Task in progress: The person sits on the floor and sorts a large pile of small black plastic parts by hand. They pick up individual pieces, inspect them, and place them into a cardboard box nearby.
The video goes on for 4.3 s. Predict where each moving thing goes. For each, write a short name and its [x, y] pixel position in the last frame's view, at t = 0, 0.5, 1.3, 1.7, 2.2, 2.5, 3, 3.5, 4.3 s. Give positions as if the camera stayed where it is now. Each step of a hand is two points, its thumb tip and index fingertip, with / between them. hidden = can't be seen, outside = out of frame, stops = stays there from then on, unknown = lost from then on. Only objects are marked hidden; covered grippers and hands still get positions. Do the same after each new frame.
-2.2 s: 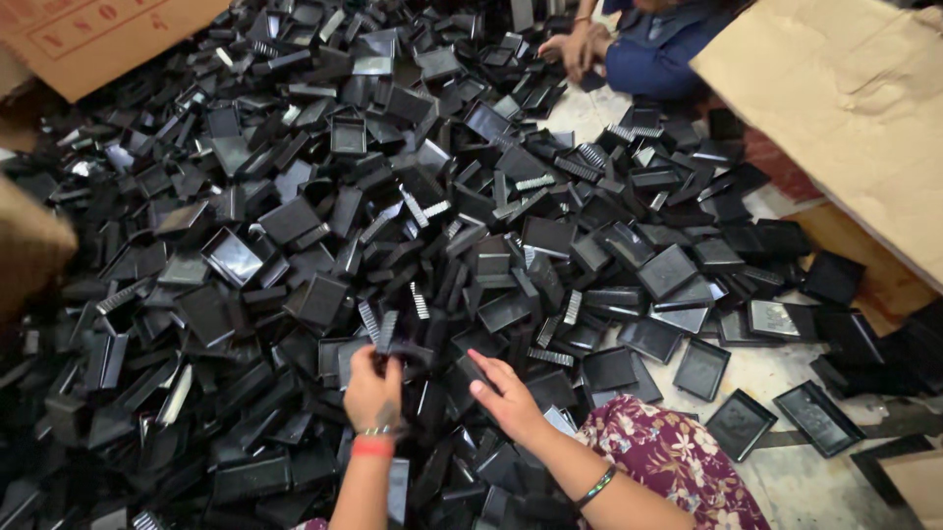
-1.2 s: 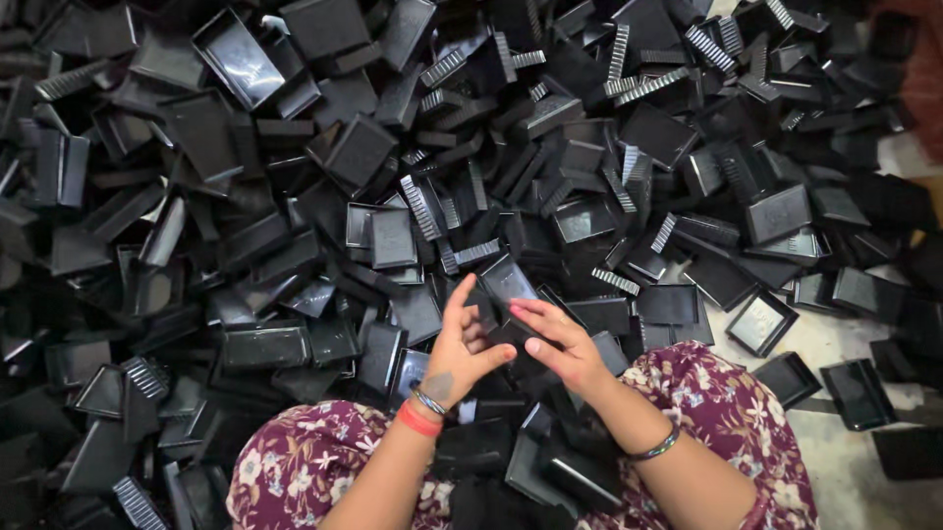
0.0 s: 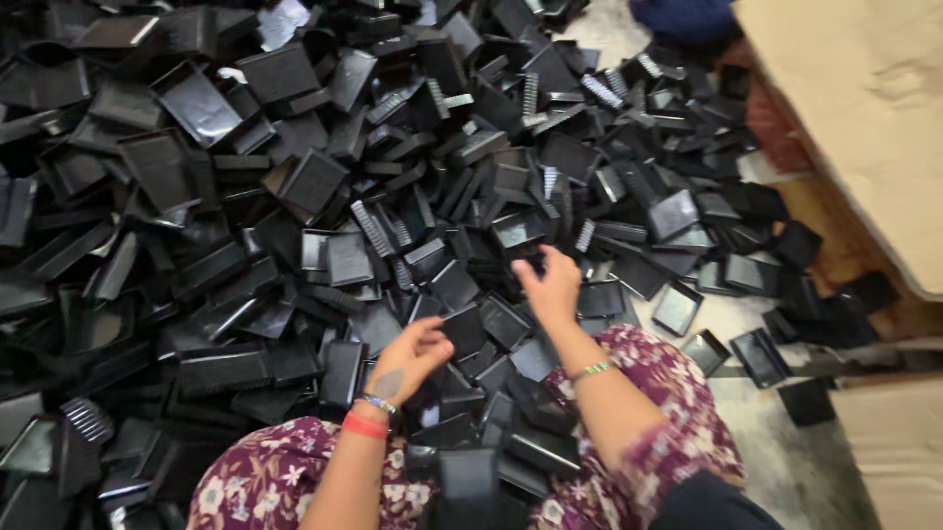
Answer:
ribbed black plastic case half: hidden [467, 319] [432, 310] [425, 306] [439, 324] [420, 339] [417, 332] [440, 340] [459, 330]
left hand: [450, 349]/[442, 323] [481, 350]/[448, 293] [418, 291]/[406, 286] [415, 288]/[393, 276] [446, 325]/[432, 295] [424, 334]/[414, 298] [414, 333]/[392, 290] [447, 358]/[430, 308] [443, 332]/[438, 316]
right hand: [520, 266]/[544, 249] [565, 269]/[561, 264] [436, 201]/[445, 170] [473, 190]/[464, 168] [468, 348]/[463, 321] [475, 331]/[465, 306] [459, 351]/[448, 322] [467, 342]/[452, 325] [481, 325]/[478, 326]

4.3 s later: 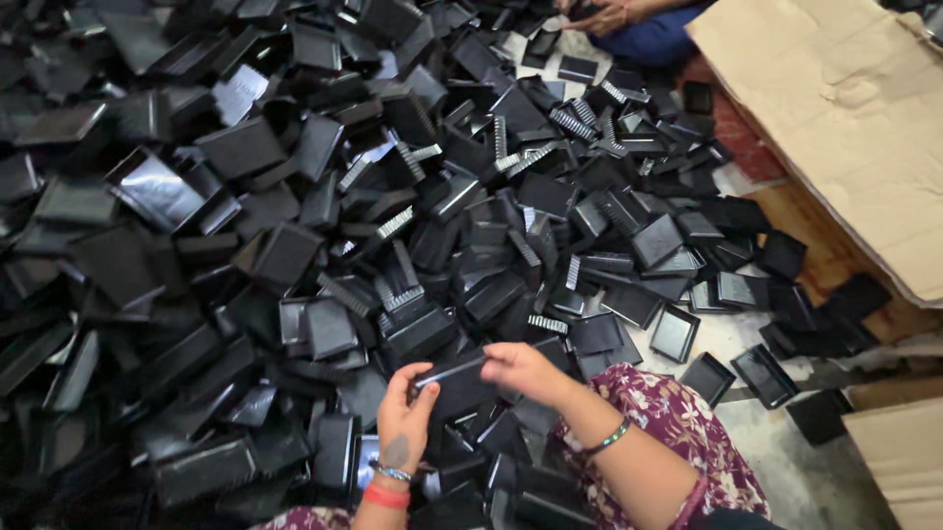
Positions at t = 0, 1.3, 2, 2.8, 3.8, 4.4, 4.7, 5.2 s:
ribbed black plastic case half: hidden [457, 342] [416, 377] [428, 380] [441, 390] [454, 414] [456, 405] [447, 380]
left hand: [436, 384]/[429, 367] [451, 361]/[434, 322] [380, 357]/[390, 326] [376, 363]/[400, 333] [413, 374]/[418, 350] [418, 397]/[432, 375] [421, 385]/[433, 366] [403, 341]/[419, 326]
right hand: [475, 373]/[471, 372] [470, 333]/[448, 301] [499, 247]/[502, 228] [443, 244]/[435, 227] [479, 118]/[469, 87] [504, 144]/[472, 112] [487, 170]/[478, 142] [465, 219]/[464, 218]

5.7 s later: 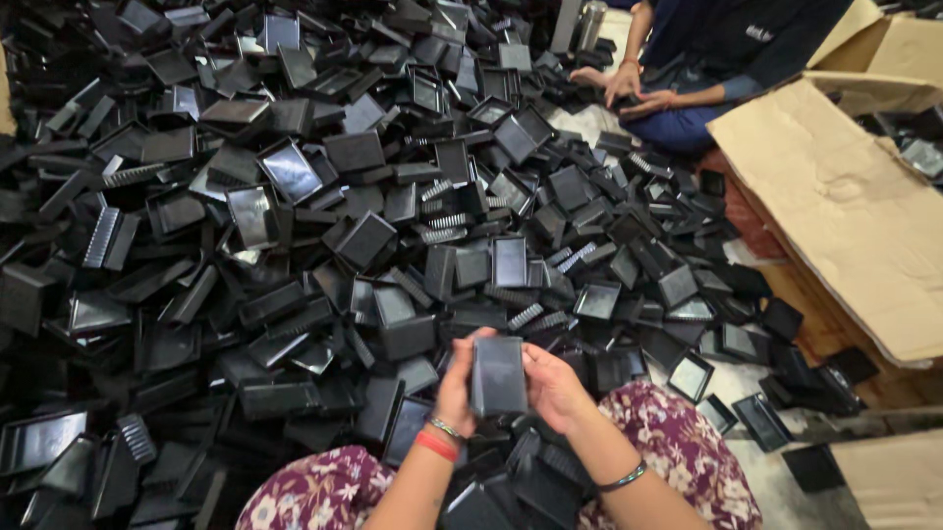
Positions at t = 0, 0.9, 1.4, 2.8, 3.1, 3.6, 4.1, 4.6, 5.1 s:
black plastic tray: hidden hidden hidden [526, 369] [514, 336] hidden hidden hidden hidden
ribbed black plastic case half: hidden hidden hidden hidden hidden [434, 339] [443, 353] [466, 359] [442, 355]
shallow black plastic tray: hidden hidden hidden hidden hidden [529, 337] [531, 338] [563, 336] hidden
left hand: [465, 348]/[485, 334] [438, 358]/[473, 345] [445, 364]/[477, 345] [424, 361]/[414, 347] [437, 394]/[418, 346] [443, 351]/[413, 332] [437, 349]/[424, 328] [458, 358]/[446, 333] [435, 355]/[417, 333]
right hand: [524, 357]/[508, 353] [510, 387]/[508, 356] [503, 396]/[498, 365] [540, 359]/[536, 344] [513, 369]/[526, 337] [507, 385]/[514, 364] [531, 350]/[538, 333] [577, 326]/[580, 315] [527, 389]/[525, 369]

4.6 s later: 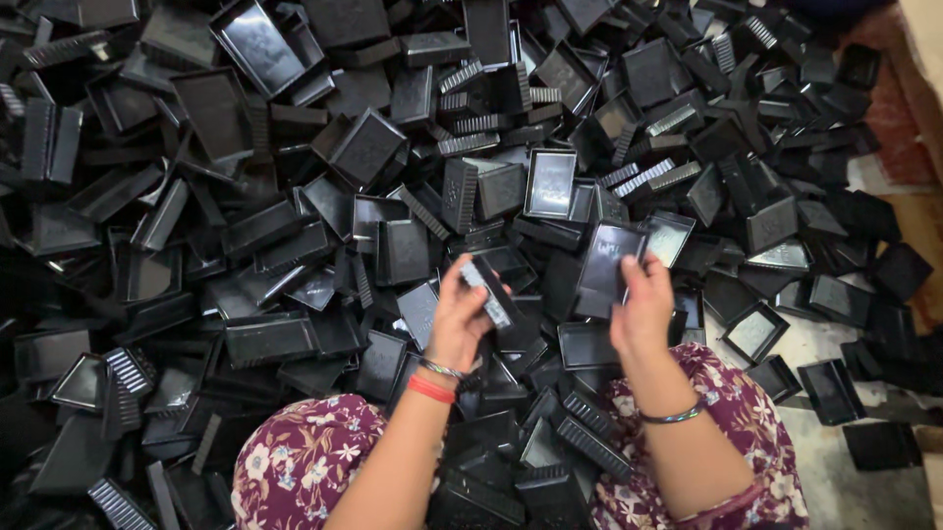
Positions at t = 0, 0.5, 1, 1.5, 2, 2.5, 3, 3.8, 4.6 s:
ribbed black plastic case half: [489, 293] [462, 285] [480, 302] [500, 301] [514, 309] [505, 290] [514, 308] [526, 362] [526, 362]
black plastic case lid: hidden [562, 327] [540, 310] [524, 300] [520, 305] [540, 277] [517, 304] [526, 362] [526, 362]
black plastic case lid: hidden hidden hidden hidden hidden hidden hidden [585, 342] [598, 264]
left hand: [480, 291]/[469, 257] [454, 285]/[435, 255] [471, 289]/[479, 259] [508, 312]/[491, 271] [513, 319]/[494, 268] [515, 319]/[490, 262] [516, 325]/[493, 278] [461, 338]/[469, 306] [449, 295]/[427, 283]
right hand: [628, 259]/[634, 245] [557, 331]/[557, 306] [572, 303]/[571, 286] [528, 331]/[529, 285] [542, 315]/[530, 291] [566, 295]/[546, 274] [529, 344]/[527, 289] [590, 354]/[592, 328] [597, 274]/[606, 257]

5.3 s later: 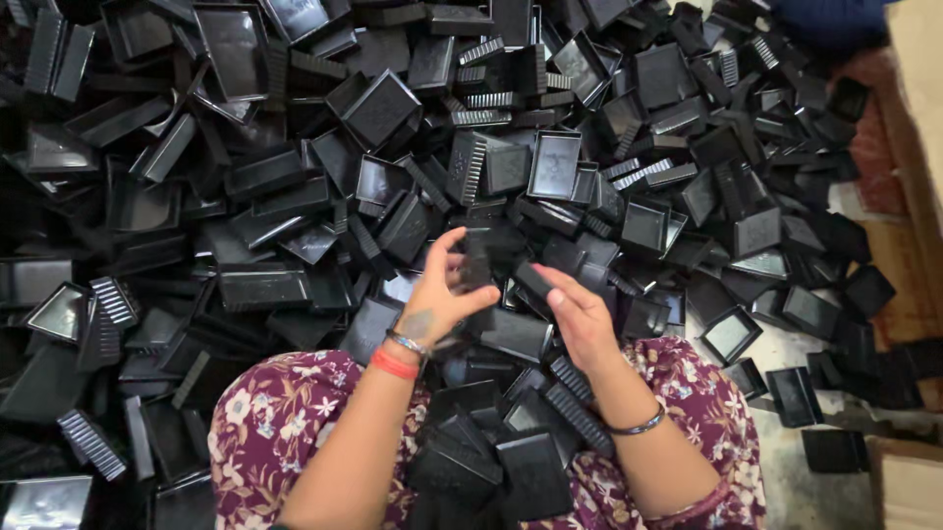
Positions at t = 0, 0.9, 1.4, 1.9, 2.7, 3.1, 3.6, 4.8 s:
black plastic case half: [477, 262] [456, 371] [456, 371] hidden hidden hidden hidden hidden
black plastic case half: hidden hidden [461, 287] [466, 242] [503, 291] [510, 300] [524, 315] hidden
black plastic case lid: hidden hidden [571, 263] [582, 271] [531, 294] [528, 293] [525, 310] hidden
left hand: [496, 298]/[465, 231] [478, 344]/[496, 324] [431, 290]/[422, 288] [430, 257]/[410, 231] [518, 322]/[509, 252] [524, 332]/[514, 257] [525, 316]/[504, 292] [498, 313]/[490, 285]
right hand: [553, 294]/[538, 269] [628, 251]/[615, 247] [589, 258]/[598, 240] [592, 263]/[610, 243] [524, 321]/[522, 280] [542, 306]/[540, 270] [565, 316]/[530, 290] [591, 319]/[611, 304]

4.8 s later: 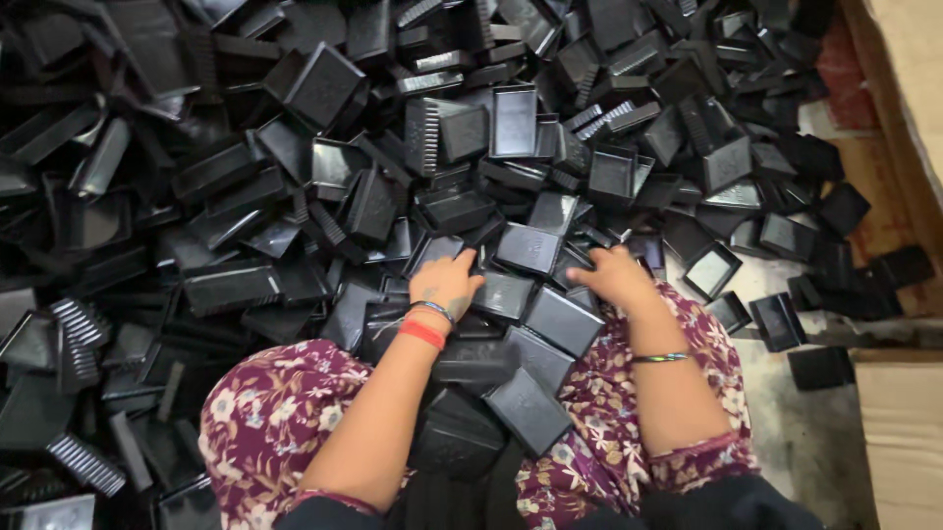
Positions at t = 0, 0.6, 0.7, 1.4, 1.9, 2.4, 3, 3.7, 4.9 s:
ribbed black plastic case: hidden [470, 276] [487, 256] hidden hidden hidden hidden hidden hidden
closed black plastic case: hidden hidden hidden hidden hidden hidden hidden [456, 295] [349, 240]
closed black plastic case: hidden hidden hidden hidden hidden hidden [561, 282] [545, 264] [543, 335]
left hand: [481, 281]/[469, 255] [423, 254]/[425, 241] [439, 251]/[441, 233] [424, 249]/[388, 224] [441, 230]/[407, 193] [479, 267]/[469, 235] [462, 239]/[436, 201] [476, 293]/[464, 269] [380, 276]/[351, 225]
right hand: [574, 275]/[593, 258] [504, 287]/[504, 266] [519, 262]/[524, 250] [557, 232]/[549, 231] [571, 236]/[579, 223] [542, 303]/[553, 263] [569, 281]/[581, 266] [550, 274]/[567, 243] [563, 355]/[540, 297]

